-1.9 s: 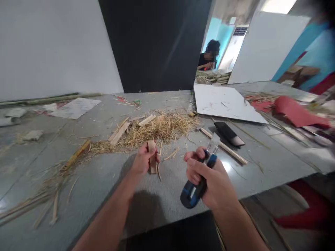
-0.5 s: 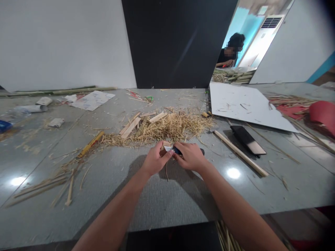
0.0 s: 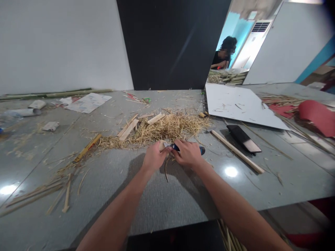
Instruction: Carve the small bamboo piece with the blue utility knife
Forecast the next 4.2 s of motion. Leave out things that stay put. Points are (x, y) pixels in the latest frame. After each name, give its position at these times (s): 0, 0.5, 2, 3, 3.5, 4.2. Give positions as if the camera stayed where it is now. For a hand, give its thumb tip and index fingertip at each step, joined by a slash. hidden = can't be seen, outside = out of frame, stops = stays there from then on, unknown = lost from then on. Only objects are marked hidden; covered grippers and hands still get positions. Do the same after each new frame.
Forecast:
blue utility knife: (179, 148) (178, 148) (179, 147) (178, 154) (179, 151) (191, 137)
left hand: (171, 147)/(165, 151) (174, 150)/(166, 150) (173, 149)/(164, 151) (177, 155)/(168, 154) (175, 155)/(165, 154) (169, 146)/(157, 152)
right hand: (172, 148)/(176, 146) (171, 151)/(173, 147) (172, 150)/(175, 146) (172, 158)/(175, 156) (173, 154)/(177, 152) (182, 137)/(186, 140)

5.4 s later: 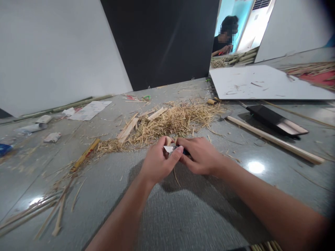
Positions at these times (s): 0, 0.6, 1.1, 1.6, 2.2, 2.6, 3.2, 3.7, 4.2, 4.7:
blue utility knife: (186, 151) (187, 142) (182, 146) (183, 150) (183, 146) (184, 140) (180, 149) (181, 148) (183, 143) (183, 142)
small bamboo piece: (167, 145) (165, 142) (164, 144) (168, 145) (168, 145) (165, 142) (165, 143) (165, 143) (162, 143) (159, 141)
left hand: (182, 148)/(176, 146) (180, 146)/(163, 150) (178, 146)/(170, 143) (181, 149)/(171, 152) (178, 149)/(177, 149) (173, 140)/(167, 148) (178, 147)/(166, 149) (178, 152)/(166, 148) (175, 145)/(162, 147) (176, 146)/(160, 148)
right hand: (176, 155)/(179, 152) (181, 141)/(186, 139) (174, 149)/(178, 145) (175, 155)/(178, 153) (176, 151)/(180, 145) (183, 134)/(189, 136) (173, 154)/(177, 151) (174, 152)/(180, 150) (175, 146)/(180, 141) (177, 145)/(181, 143)

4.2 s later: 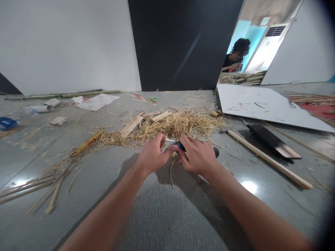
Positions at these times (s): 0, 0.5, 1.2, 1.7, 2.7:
blue utility knife: (183, 147) (183, 146) (182, 152) (188, 139) (183, 151)
left hand: (176, 147)/(163, 147) (177, 148)/(161, 148) (179, 153)/(172, 151) (175, 144)/(163, 149) (177, 151)/(166, 146)
right hand: (175, 148)/(181, 145) (178, 148)/(181, 146) (174, 155)/(178, 151) (184, 139)/(189, 143) (174, 152)/(180, 151)

